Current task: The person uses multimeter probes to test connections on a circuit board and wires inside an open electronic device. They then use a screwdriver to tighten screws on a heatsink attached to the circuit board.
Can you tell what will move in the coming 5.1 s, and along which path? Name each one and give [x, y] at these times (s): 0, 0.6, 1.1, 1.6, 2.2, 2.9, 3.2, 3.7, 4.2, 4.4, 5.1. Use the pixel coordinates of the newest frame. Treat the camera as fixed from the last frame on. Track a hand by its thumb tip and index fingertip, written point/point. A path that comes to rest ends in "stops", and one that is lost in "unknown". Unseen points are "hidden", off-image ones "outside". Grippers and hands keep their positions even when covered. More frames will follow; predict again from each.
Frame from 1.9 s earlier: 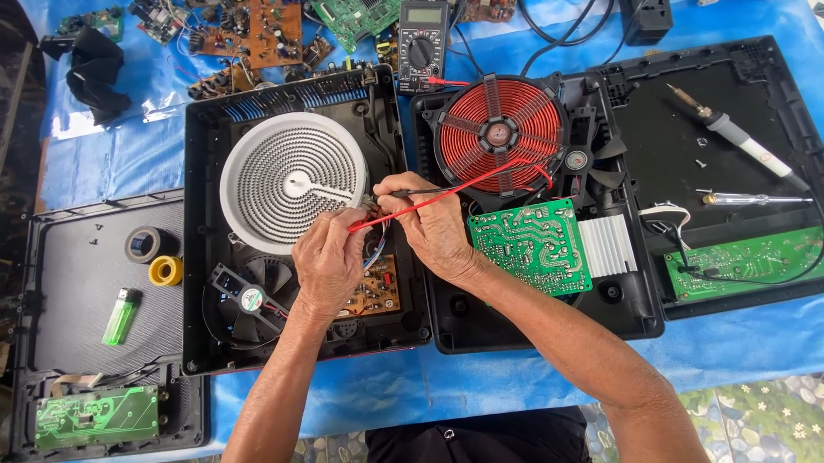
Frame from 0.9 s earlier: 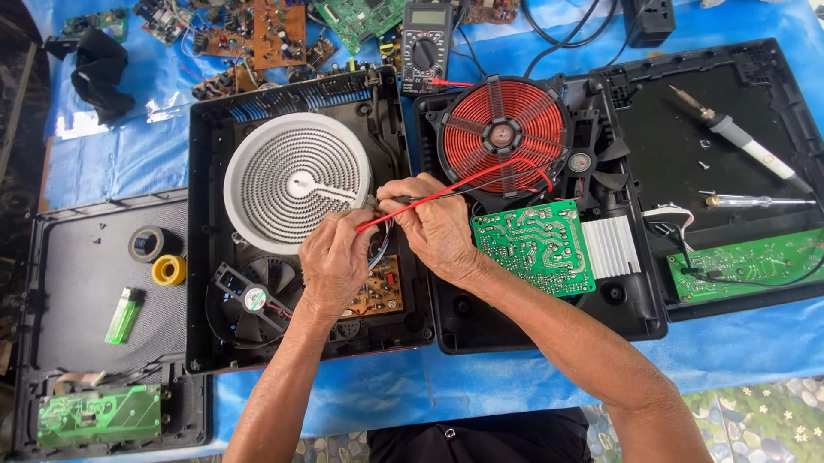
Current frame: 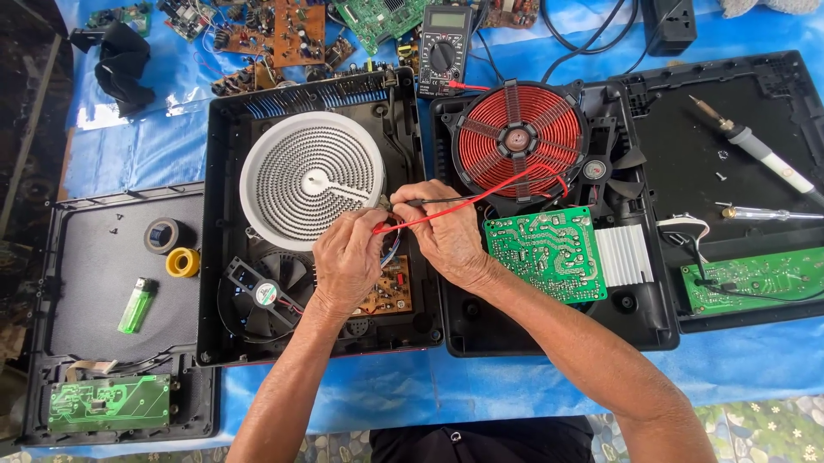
red multimeter probe: [380, 230] [385, 229] [377, 195] [380, 191] [378, 197] stops
left hand: [387, 225]/[385, 217] [390, 224]/[390, 216] [388, 203]/[380, 205] [390, 199]/[382, 199] [389, 204]/[383, 201] [387, 201]/[381, 199] [389, 204]/[382, 203] [388, 206]/[380, 209] [387, 203]/[379, 204] stops
right hand: [395, 203]/[393, 201] [393, 203]/[391, 203] [399, 197]/[395, 193] [404, 189]/[400, 183] [400, 192]/[398, 187] stops

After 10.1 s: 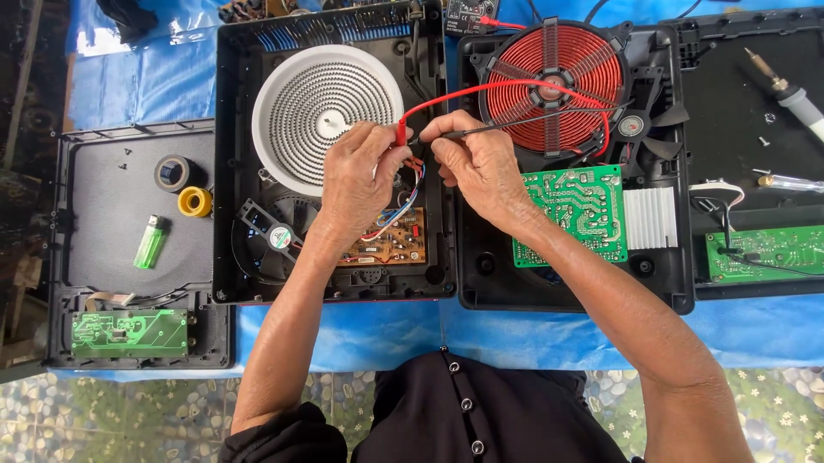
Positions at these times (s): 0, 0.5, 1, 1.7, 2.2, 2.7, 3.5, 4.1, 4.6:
red multimeter probe: [400, 135] [400, 127] [398, 129] [399, 137] [375, 199] [345, 221] [360, 209] [353, 211] [348, 211]
black multimeter probe: [449, 135] [450, 139] [455, 141] [448, 150] [451, 213] [434, 236] [434, 221] [432, 217] [435, 210]
left hand: [409, 145]/[406, 136] [404, 139]/[409, 117] [398, 142]/[406, 117] [404, 147]/[408, 131] [381, 204]/[384, 200] [351, 220]/[354, 215] [375, 206]/[373, 205] [366, 208]/[365, 205] [362, 207]/[360, 205]
right hand: [434, 139]/[425, 138] [430, 133]/[420, 145] [433, 133]/[425, 142] [431, 144]/[425, 147] [472, 207]/[450, 214] [458, 240]/[440, 241] [456, 227]/[432, 223] [451, 227]/[431, 222] [450, 221]/[440, 208]

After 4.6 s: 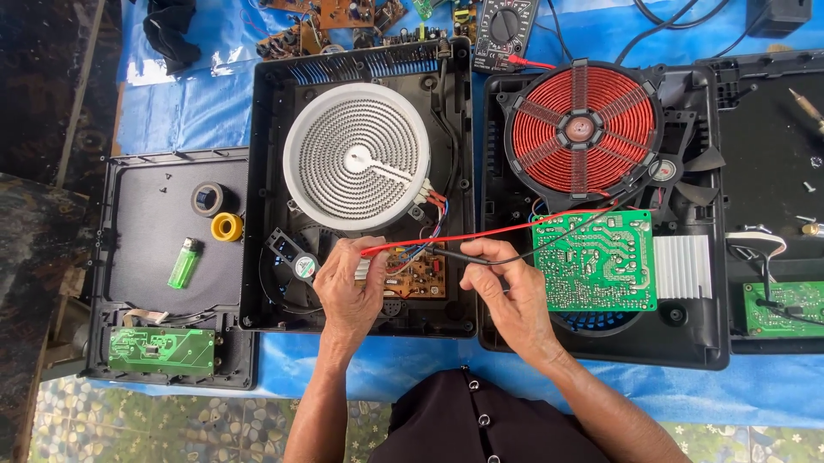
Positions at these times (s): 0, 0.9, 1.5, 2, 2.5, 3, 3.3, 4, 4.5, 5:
red multimeter probe: [371, 252] [359, 244] [354, 249] [381, 247] [375, 247] [384, 246] [359, 239] [354, 241] [354, 240] [361, 239]
left hand: [384, 248]/[383, 247] [369, 248]/[371, 244] [365, 248]/[369, 247] [393, 249]/[393, 247] [388, 247]/[387, 245] [394, 249]/[393, 250] [371, 241]/[369, 242] stops
right hand: [472, 268]/[462, 253] [472, 279]/[463, 262] [486, 283]/[462, 265] [473, 284]/[462, 262] stops

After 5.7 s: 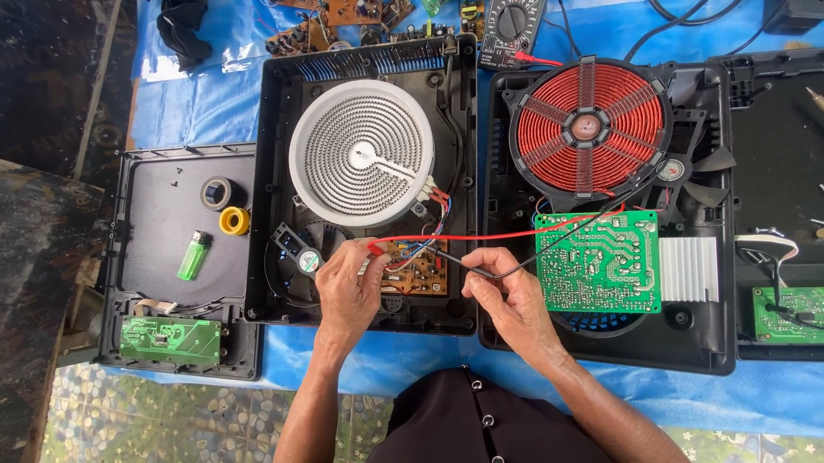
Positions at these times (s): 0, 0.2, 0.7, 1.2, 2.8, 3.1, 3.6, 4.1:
red multimeter probe: [375, 250] [381, 244] [382, 240] [387, 240] [523, 327] outside outside outside
black multimeter probe: [461, 262] [462, 263] [462, 264] [461, 264] [563, 300] outside hidden hidden
left hand: [387, 251]/[388, 248] [391, 247]/[391, 246] [390, 246]/[389, 246] [393, 246]/[390, 249] [512, 339]/[515, 318] [532, 365]/[542, 355] [572, 386]/[575, 377] [533, 378]/[536, 371]
right hand: [470, 281]/[463, 263] [471, 280]/[463, 262] [472, 280]/[463, 263] [470, 281]/[462, 263] [551, 306]/[528, 307] outside/[821, 289] outside outside

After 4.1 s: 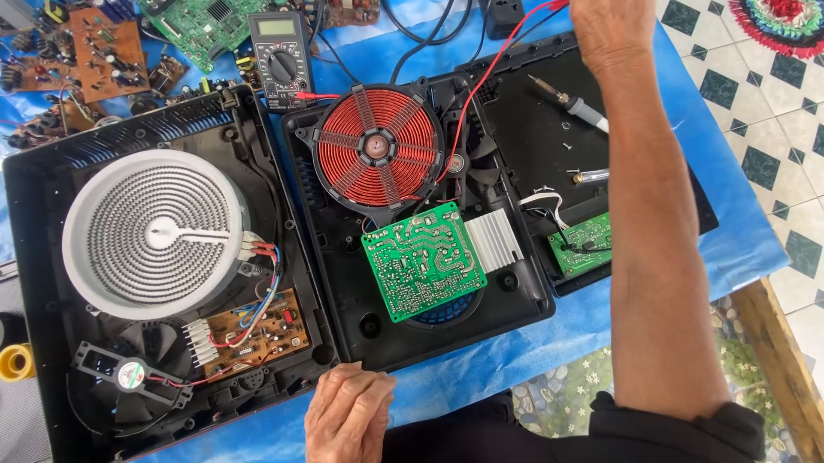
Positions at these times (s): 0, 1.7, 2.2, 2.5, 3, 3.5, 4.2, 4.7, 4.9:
red multimeter probe: [560, 5] [559, 32] stops
left hand: [390, 392]/[395, 383] [397, 389]/[402, 380] [400, 390]/[403, 379] [399, 390]/[402, 378] [407, 380]/[406, 377] [414, 380]/[415, 372] [405, 379]/[406, 368] [409, 379]/[412, 369] [410, 379]/[413, 369]

